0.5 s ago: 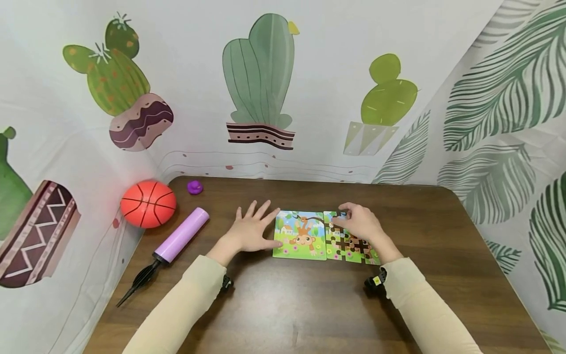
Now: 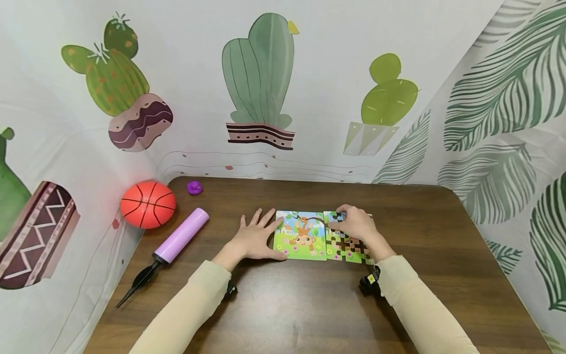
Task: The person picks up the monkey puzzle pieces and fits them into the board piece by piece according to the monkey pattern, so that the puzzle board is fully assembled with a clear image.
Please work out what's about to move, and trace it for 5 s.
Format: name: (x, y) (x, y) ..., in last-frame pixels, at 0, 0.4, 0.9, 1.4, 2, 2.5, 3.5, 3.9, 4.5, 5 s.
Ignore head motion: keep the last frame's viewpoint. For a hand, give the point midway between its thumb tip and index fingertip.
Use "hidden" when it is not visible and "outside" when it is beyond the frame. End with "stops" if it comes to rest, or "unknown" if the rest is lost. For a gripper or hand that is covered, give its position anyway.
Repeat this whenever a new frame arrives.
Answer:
corner puzzle piece with sky and green leaves: (330, 217) (330, 217) (332, 215) (331, 215) (331, 214) (330, 214) (325, 214) (306, 218) (288, 217) (289, 217)
right hand: (334, 218) (334, 220) (335, 217) (336, 216) (335, 216) (336, 214) (329, 209) (311, 215) (294, 217) (298, 216)

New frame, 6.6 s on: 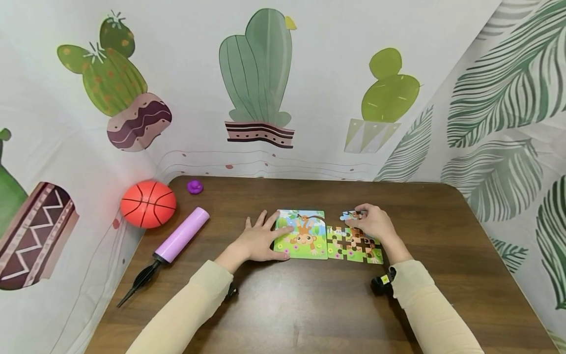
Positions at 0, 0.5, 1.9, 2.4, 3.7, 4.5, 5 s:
blue edge puzzle piece with branch and monkey tail: (349, 215) (350, 216) (350, 214) (350, 216) (329, 215) (300, 217) (300, 216)
right hand: (353, 216) (353, 216) (354, 214) (357, 214) (339, 215) (309, 216) (308, 217)

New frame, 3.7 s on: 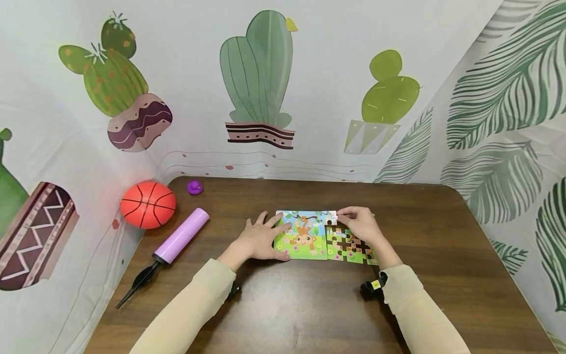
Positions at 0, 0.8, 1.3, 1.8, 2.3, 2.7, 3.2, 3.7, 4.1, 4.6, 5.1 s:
blue edge puzzle piece with branch and monkey tail: (329, 216) (300, 218) stops
right hand: (339, 216) (309, 217) (307, 218) (308, 218) (315, 216) (333, 214) (368, 213) (369, 217) stops

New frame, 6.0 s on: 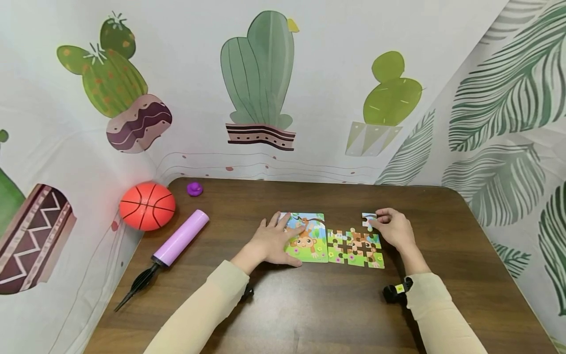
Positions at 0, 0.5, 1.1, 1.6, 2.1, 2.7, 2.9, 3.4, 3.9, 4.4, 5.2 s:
blue corner puzzle piece with branch: (369, 219) (368, 218) (340, 219) (316, 221) stops
right hand: (375, 218) (376, 215) (347, 214) (322, 219) (319, 218) (329, 220) (336, 223) (339, 234) stops

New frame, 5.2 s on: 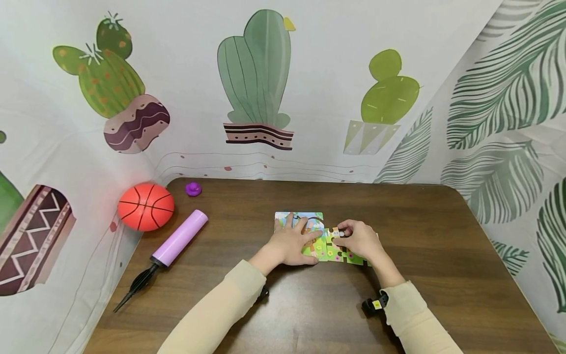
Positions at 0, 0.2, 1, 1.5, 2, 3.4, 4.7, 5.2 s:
green edge puzzle piece with small house: (333, 233) (333, 233) (333, 233) (334, 232) (332, 233) (294, 234) (285, 233) (285, 233)
right hand: (337, 235) (337, 235) (337, 235) (338, 234) (340, 233) (302, 233) (303, 229) (332, 226)

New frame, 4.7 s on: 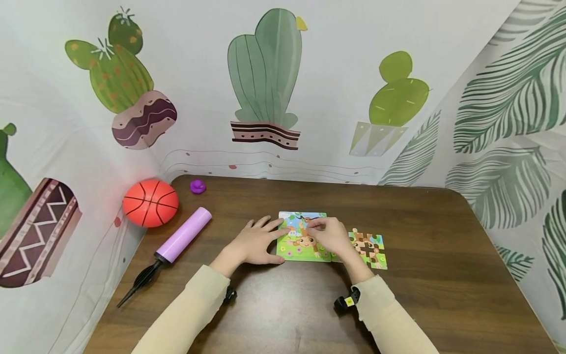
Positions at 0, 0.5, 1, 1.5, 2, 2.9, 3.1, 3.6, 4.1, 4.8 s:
puzzle piece with orange monkey face: (357, 238) (357, 238) (357, 238) (357, 236) (357, 237) (356, 235) (356, 235) (357, 236) (351, 233) (312, 236)
right hand: (308, 229) (336, 227) (358, 233) (356, 237) (358, 239) (359, 238) (359, 237) (361, 232) (357, 228) (320, 229)

